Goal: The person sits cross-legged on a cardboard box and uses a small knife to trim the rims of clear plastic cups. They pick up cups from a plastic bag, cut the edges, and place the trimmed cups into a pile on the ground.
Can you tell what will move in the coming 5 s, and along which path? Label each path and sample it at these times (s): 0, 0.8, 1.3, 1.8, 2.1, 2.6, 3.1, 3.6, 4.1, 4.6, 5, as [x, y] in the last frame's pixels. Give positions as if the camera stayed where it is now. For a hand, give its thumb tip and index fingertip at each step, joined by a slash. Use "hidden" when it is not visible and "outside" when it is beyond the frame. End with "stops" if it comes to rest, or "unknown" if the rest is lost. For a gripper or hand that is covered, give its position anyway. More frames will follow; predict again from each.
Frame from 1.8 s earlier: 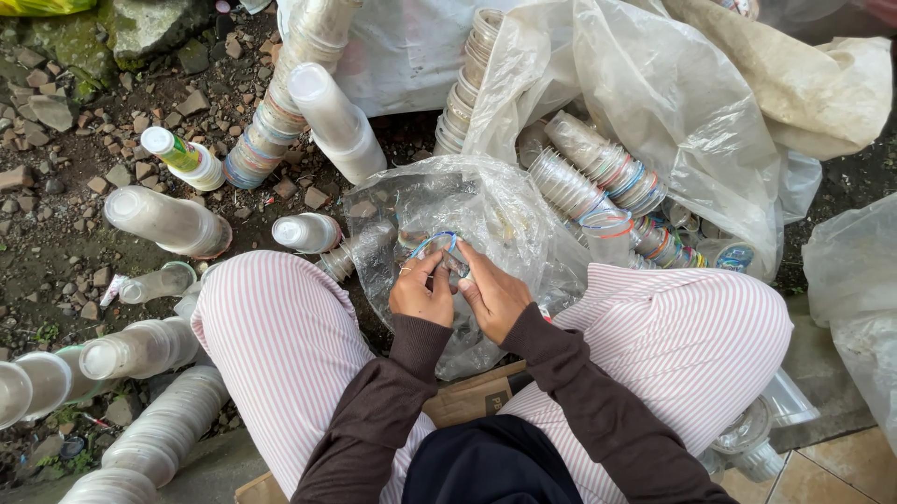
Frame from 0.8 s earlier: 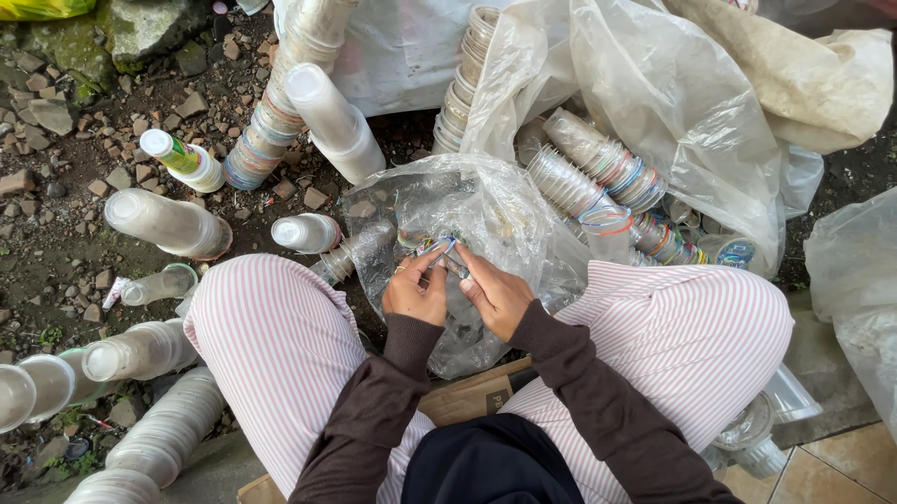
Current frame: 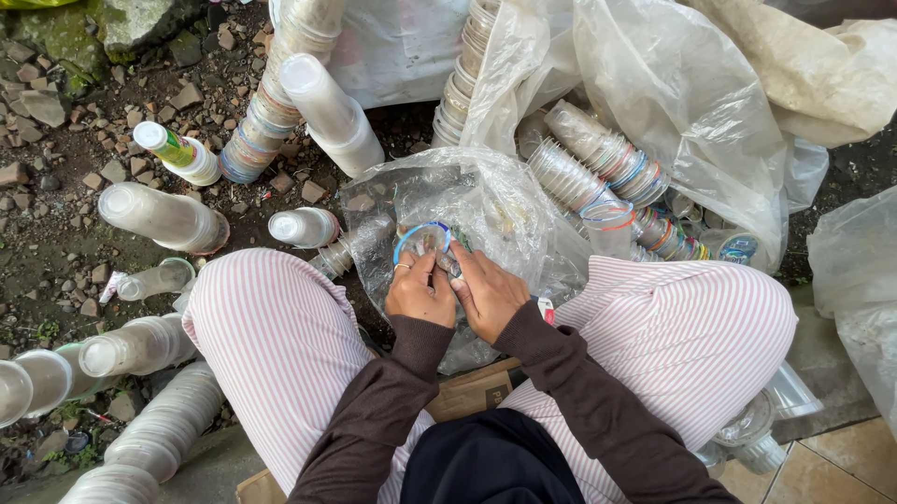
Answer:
right hand: [456, 281]/[452, 239] [455, 280]/[449, 244] [459, 274]/[451, 240] [467, 266]/[455, 235] [462, 272]/[452, 237] [469, 266]/[460, 232] [461, 281]/[449, 238] stops

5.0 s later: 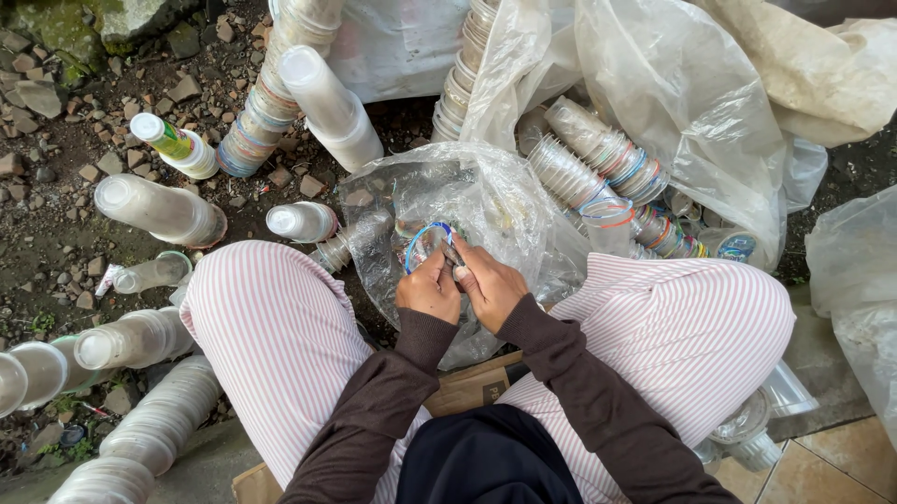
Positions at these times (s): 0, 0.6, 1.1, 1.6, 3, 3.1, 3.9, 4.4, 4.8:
small knife with red handle: [455, 262] [458, 259] [461, 265] [458, 268] [456, 269] [457, 268] [457, 268] [460, 267] [484, 291]
left hand: [444, 263]/[453, 245] [449, 266]/[462, 262] [439, 265]/[443, 252] [442, 267]/[438, 241] [455, 274]/[469, 274] [459, 276]/[473, 276] [452, 272]/[463, 262] [458, 274]/[460, 258] [463, 270]/[462, 252]
right hand: [460, 269]/[450, 230] [463, 261]/[452, 229] [462, 276]/[461, 255] [460, 276]/[453, 240] [462, 275]/[448, 241] [463, 271]/[449, 238] [463, 273]/[449, 241] [464, 268]/[452, 234] [477, 257]/[459, 237]

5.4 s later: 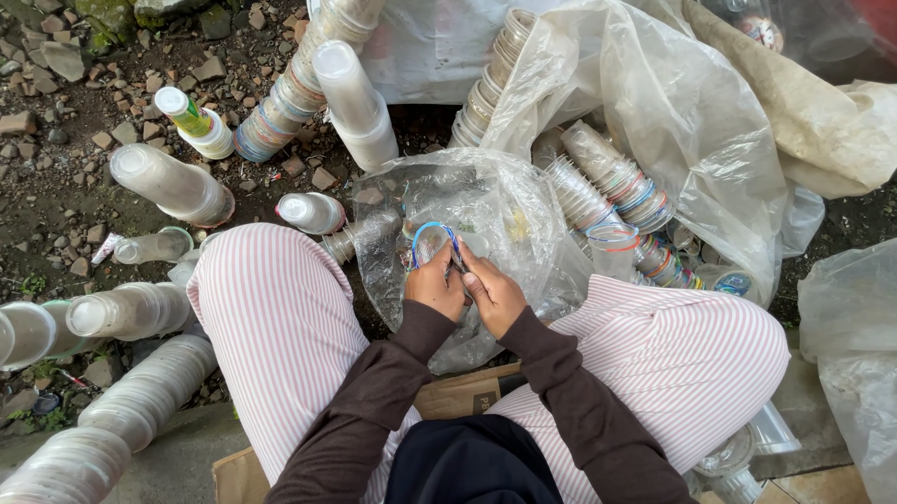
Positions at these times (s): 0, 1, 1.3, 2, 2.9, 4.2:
left hand: [452, 271]/[450, 243] [456, 272]/[453, 245] [459, 279]/[458, 250] [450, 264]/[459, 249] [457, 273]/[465, 273] [455, 276]/[455, 260]

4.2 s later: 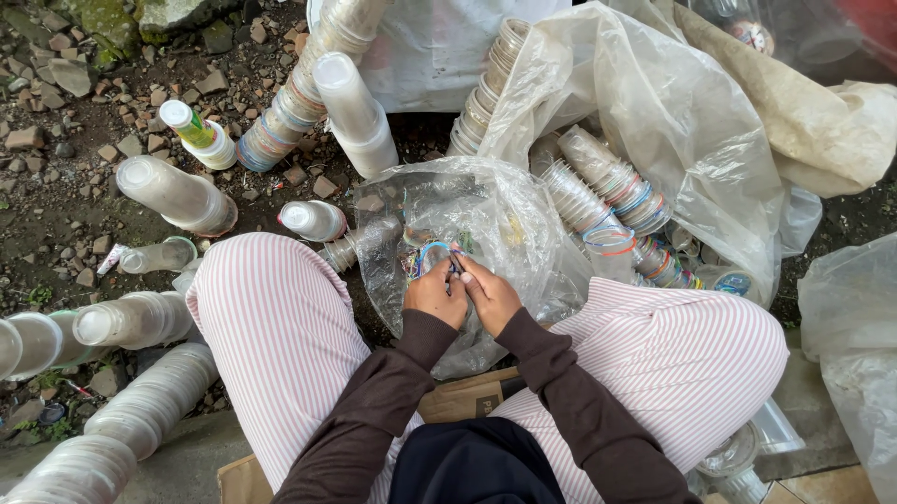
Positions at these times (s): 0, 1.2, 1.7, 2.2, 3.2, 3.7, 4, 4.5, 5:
clear plastic cup with blue rim: [436, 259] [436, 252] [435, 253] [446, 277] [438, 254] [440, 254] [442, 258] [441, 256] [447, 252]
small knife with red handle: [458, 267] [460, 269] [459, 269] [469, 290] [463, 275] [460, 279] [467, 274] [467, 272] [488, 298]
left hand: [455, 281]/[455, 265] [448, 273]/[455, 271] [447, 271]/[455, 287] [458, 298]/[466, 298] [451, 278]/[454, 263] [450, 275]/[456, 266] [463, 281]/[469, 279] [457, 277]/[460, 281] [458, 276]/[461, 276]
right hand: [462, 276]/[450, 248] [464, 279]/[455, 254] [463, 279]/[456, 260] [474, 302]/[468, 283] [466, 278]/[454, 268] [462, 286]/[457, 261] [471, 278]/[461, 255] [471, 279]/[463, 257] [483, 266]/[471, 244]

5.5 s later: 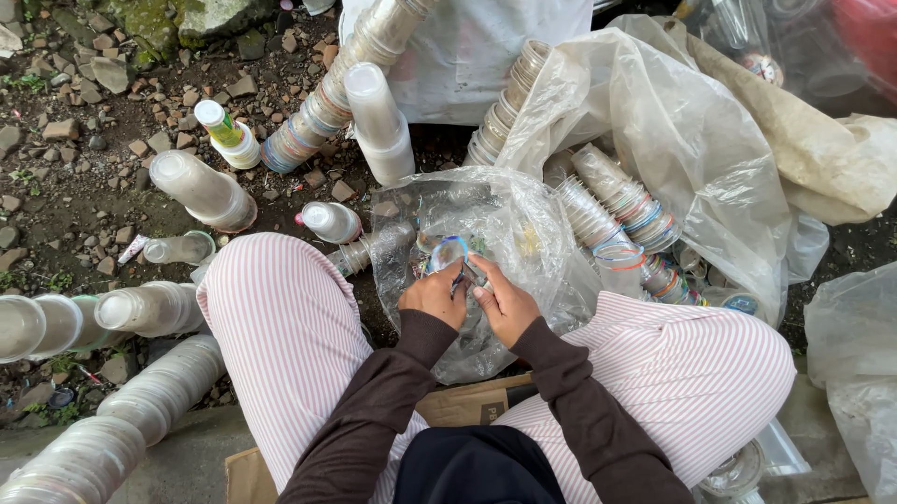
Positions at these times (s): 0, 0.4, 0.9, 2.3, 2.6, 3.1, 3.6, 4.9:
small knife with red handle: [474, 280] [476, 280] [475, 280] [474, 278] [474, 276] [493, 306] [471, 282] [468, 283]
left hand: [463, 285]/[460, 268] [459, 280]/[462, 265] [462, 277]/[467, 278] [468, 288]/[472, 292] [465, 291]/[468, 295] [476, 289]/[473, 292] [456, 282]/[464, 268] [453, 279]/[462, 284]

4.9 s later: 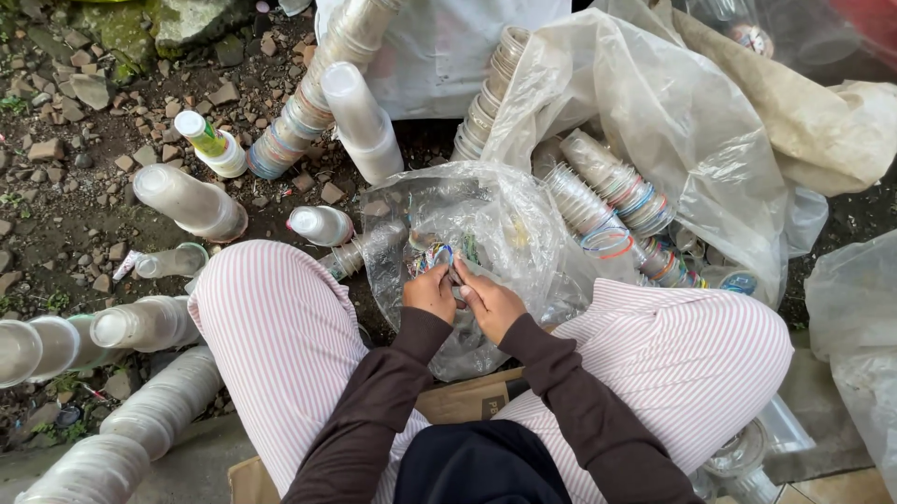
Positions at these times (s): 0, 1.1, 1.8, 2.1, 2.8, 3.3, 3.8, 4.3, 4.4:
left hand: [444, 278]/[454, 282] [459, 291]/[465, 293] [454, 284]/[457, 286] [457, 286]/[459, 291] [452, 285]/[455, 287] [462, 291]/[468, 292] [449, 275]/[454, 260] stops
right hand: [464, 291]/[453, 259] [470, 279]/[461, 248] [468, 287]/[456, 256] [469, 284]/[459, 256] [464, 291]/[456, 261] [472, 280]/[464, 249] [472, 289]/[472, 249] [467, 283]/[458, 243] [469, 287]/[466, 243]

